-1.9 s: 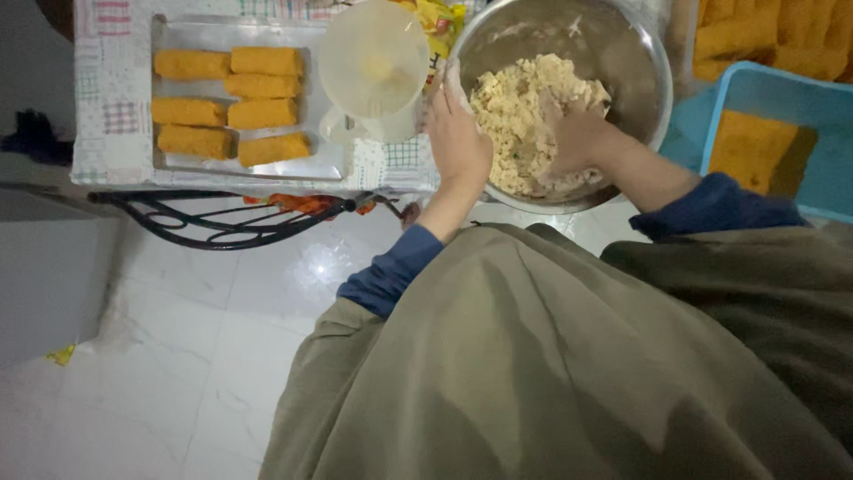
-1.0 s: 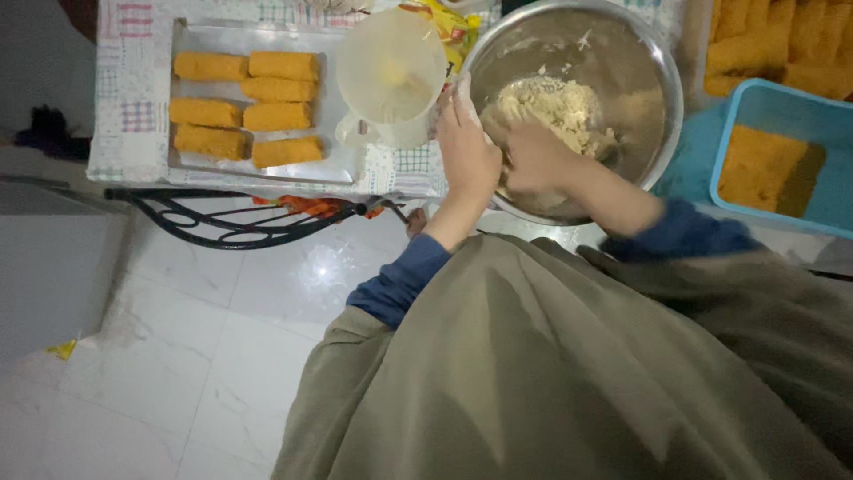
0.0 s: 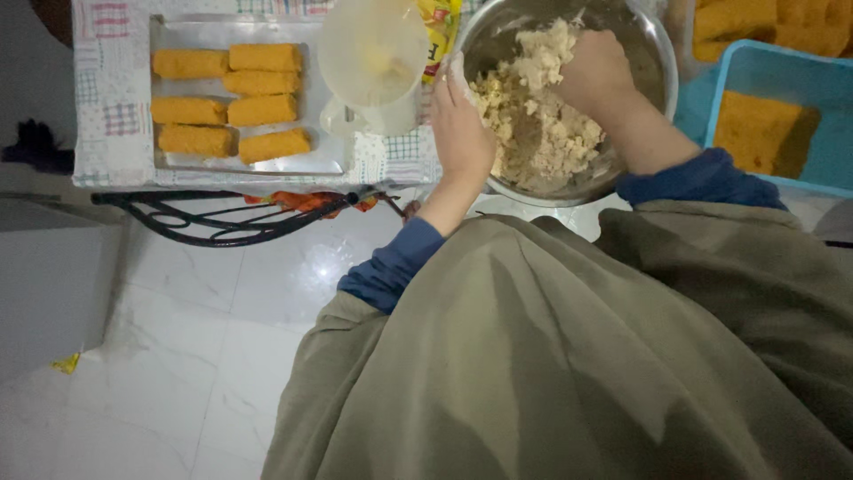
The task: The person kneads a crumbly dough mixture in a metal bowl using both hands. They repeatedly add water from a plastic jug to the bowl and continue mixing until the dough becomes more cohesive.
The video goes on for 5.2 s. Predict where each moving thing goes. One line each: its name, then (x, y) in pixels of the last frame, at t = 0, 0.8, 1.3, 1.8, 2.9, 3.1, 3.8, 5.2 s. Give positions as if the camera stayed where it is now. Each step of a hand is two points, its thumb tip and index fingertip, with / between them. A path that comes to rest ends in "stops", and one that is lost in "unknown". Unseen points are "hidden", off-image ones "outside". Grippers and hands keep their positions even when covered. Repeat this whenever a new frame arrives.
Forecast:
crumbly pale dough: (538, 107) (543, 113) (532, 93) (539, 86) (538, 91) (538, 97) (540, 112) (539, 117)
right hand: (542, 74)/(552, 58) (547, 178)/(582, 110) (507, 79)/(554, 45) (497, 169)/(486, 128) (541, 119)/(556, 88) (562, 96)/(558, 56) (507, 176)/(494, 121) (535, 49)/(537, 48)

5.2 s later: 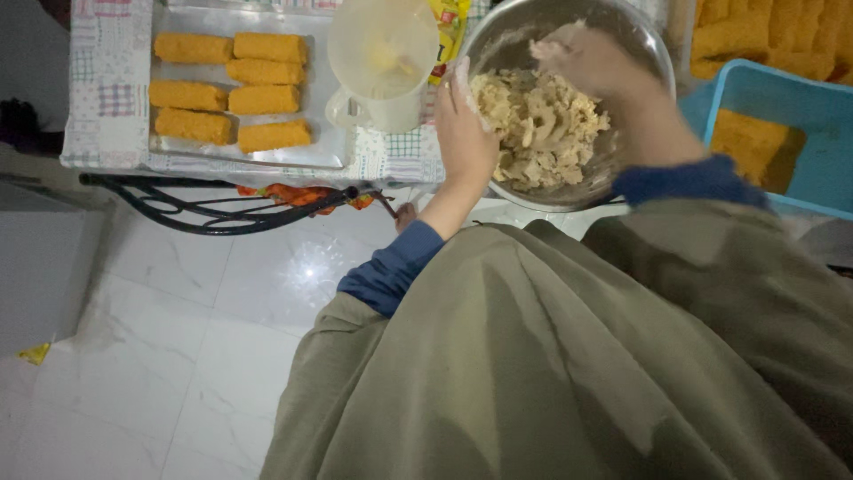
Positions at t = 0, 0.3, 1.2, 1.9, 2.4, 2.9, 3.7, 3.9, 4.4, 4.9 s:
left hand: (481, 123)/(460, 60) (475, 122)/(458, 59) (479, 122)/(458, 62) (478, 121)/(459, 59) (480, 123)/(459, 59) (531, 98)/(522, 60) (544, 68)/(535, 77) (549, 69)/(537, 81) (505, 150)/(508, 67) (492, 151)/(515, 85)
right hand: (537, 59)/(538, 58) (490, 154)/(483, 132) (536, 85)/(554, 53) (557, 98)/(569, 37) (522, 169)/(523, 119) (541, 99)/(537, 73) (568, 66)/(555, 61) (576, 59)/(568, 55) (558, 118)/(568, 78) (544, 151)/(544, 107)

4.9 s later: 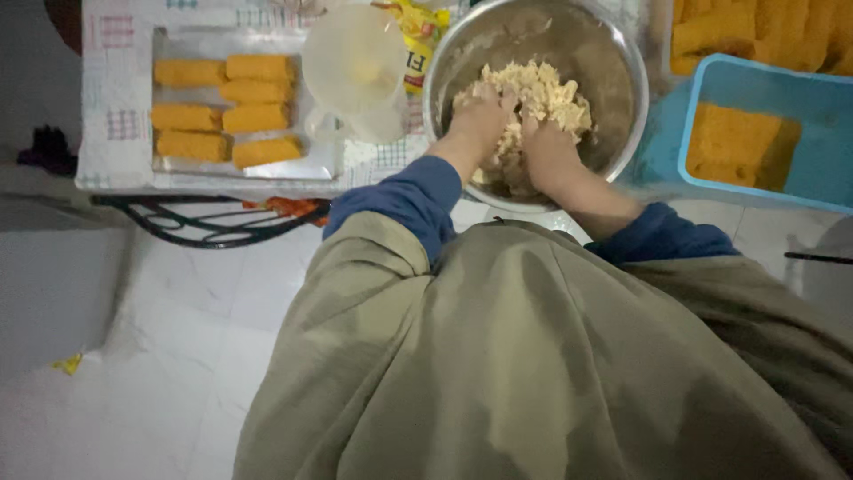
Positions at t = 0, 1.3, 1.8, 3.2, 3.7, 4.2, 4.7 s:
left hand: (487, 152)/(506, 88) (519, 59)/(506, 77) (477, 97)/(481, 50) (471, 116)/(475, 91) (467, 129)/(489, 99) (482, 133)/(506, 101) (504, 106)/(516, 70)
right hand: (538, 151)/(535, 109) (546, 71)/(545, 71) (558, 96)/(557, 41) (497, 161)/(496, 154) (528, 113)/(520, 67) (549, 122)/(538, 95) (532, 135)/(517, 121)

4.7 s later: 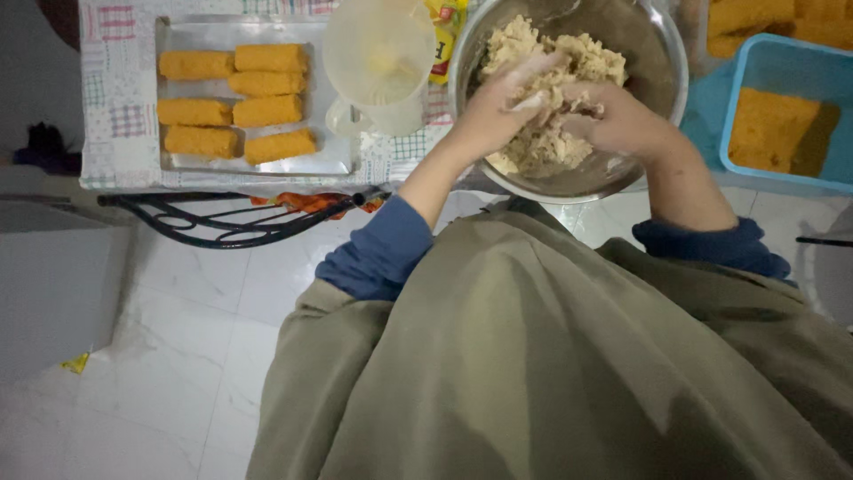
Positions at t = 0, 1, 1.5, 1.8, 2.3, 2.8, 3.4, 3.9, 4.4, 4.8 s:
translucent plastic jug: (378, 60) (378, 60) (378, 60) (378, 60) (383, 61) (459, 73) (446, 72) (434, 63) (430, 64) (442, 65)
left hand: (538, 95)/(553, 55) (503, 100)/(513, 84) (494, 110)/(500, 87) (340, 109)/(329, 99) (330, 79)/(350, 113) (435, 27)/(404, 59) (540, 21)/(513, 21) (535, 25)/(529, 13) (510, 38)/(498, 32) (410, 25)/(386, 44)
right hand: (566, 124)/(550, 110) (555, 105)/(562, 75) (575, 53)/(581, 30) (570, 65)/(570, 44) (534, 146)/(520, 115) (591, 104)/(594, 69) (612, 103)/(621, 75) (609, 98)/(616, 69) (607, 101)/(618, 88) (599, 107)/(620, 68)

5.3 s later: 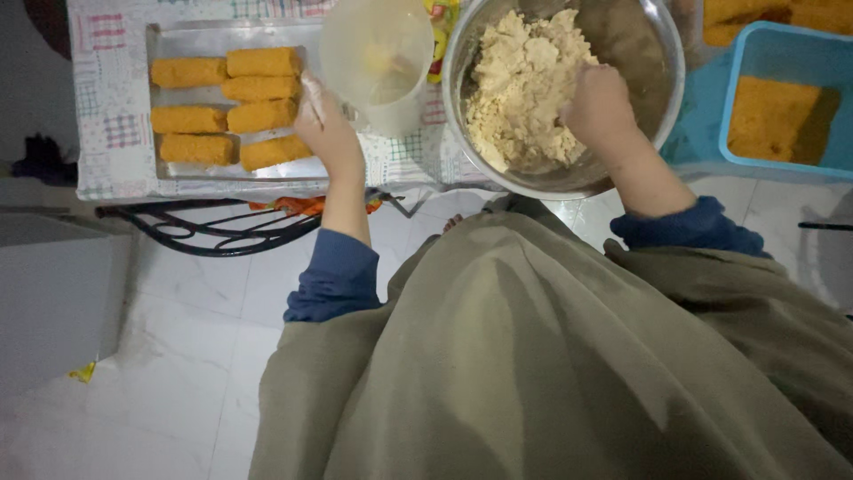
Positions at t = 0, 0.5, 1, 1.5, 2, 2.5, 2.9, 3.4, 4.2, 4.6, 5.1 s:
metal mixing bowl: (564, 80) (564, 80) (554, 86) (565, 90) (567, 86) (566, 93) (564, 98) (573, 88) (576, 88) (582, 87) (579, 94)
crumbly pale dough: (530, 92) (518, 99) (528, 95) (537, 97) (542, 98) (549, 100) (547, 107) (550, 97) (554, 115) (553, 114) (549, 121)
left hand: (310, 80)/(338, 109) (361, 115)/(349, 112) (459, 128)/(453, 105) (468, 104)/(455, 49) (471, 104)/(445, 44) (470, 111)/(445, 49) (474, 116)/(447, 55) (482, 111)/(448, 52) (482, 106)/(451, 41) stops
right hand: (567, 105)/(580, 83) (554, 114)/(555, 102) (537, 134)/(537, 127) (522, 92)/(519, 41) (538, 118)/(529, 104) (502, 114)/(490, 91) (502, 160)/(498, 113) (503, 139)/(499, 100) (513, 128)/(505, 106) (514, 151)/(521, 127) (490, 83)/(502, 78)

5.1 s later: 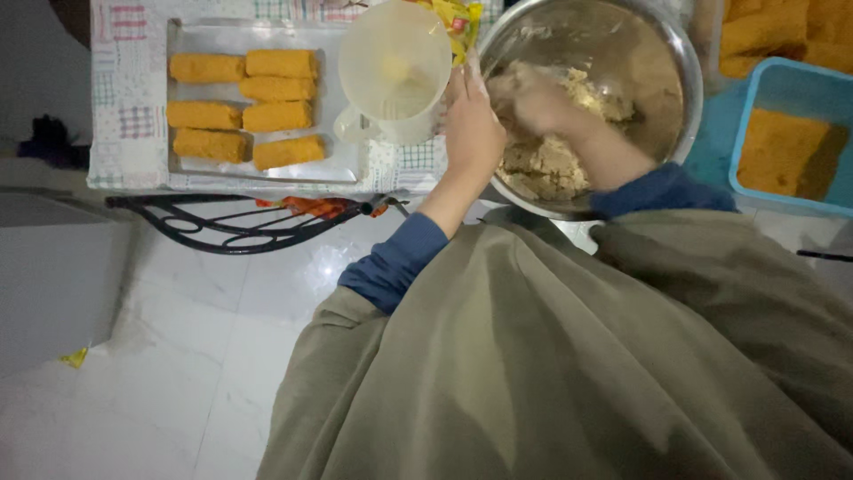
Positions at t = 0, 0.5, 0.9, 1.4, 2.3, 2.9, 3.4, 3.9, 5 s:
metal mixing bowl: (588, 103) (588, 99) (583, 97) (579, 90) (581, 87) (583, 76) (581, 75) (581, 78) (584, 88)
crumbly pale dough: (556, 128) (564, 128) (561, 119) (557, 121) (560, 100) (559, 103) (547, 100) (547, 97) (550, 112)
left hand: (485, 111)/(464, 47) (487, 118)/(465, 50) (487, 124)/(462, 59) (493, 117)/(457, 53) (487, 109)/(459, 51) (496, 129)/(459, 73) (498, 140)/(460, 103) (501, 149)/(461, 124) (510, 122)/(478, 52)
right hand: (499, 87)/(511, 82) (541, 187)/(531, 158) (517, 137)/(513, 103) (561, 185)/(561, 108) (509, 137)/(495, 88) (563, 127)/(571, 40) (549, 131)/(558, 79) (502, 108)/(513, 70) (519, 70)/(536, 47)

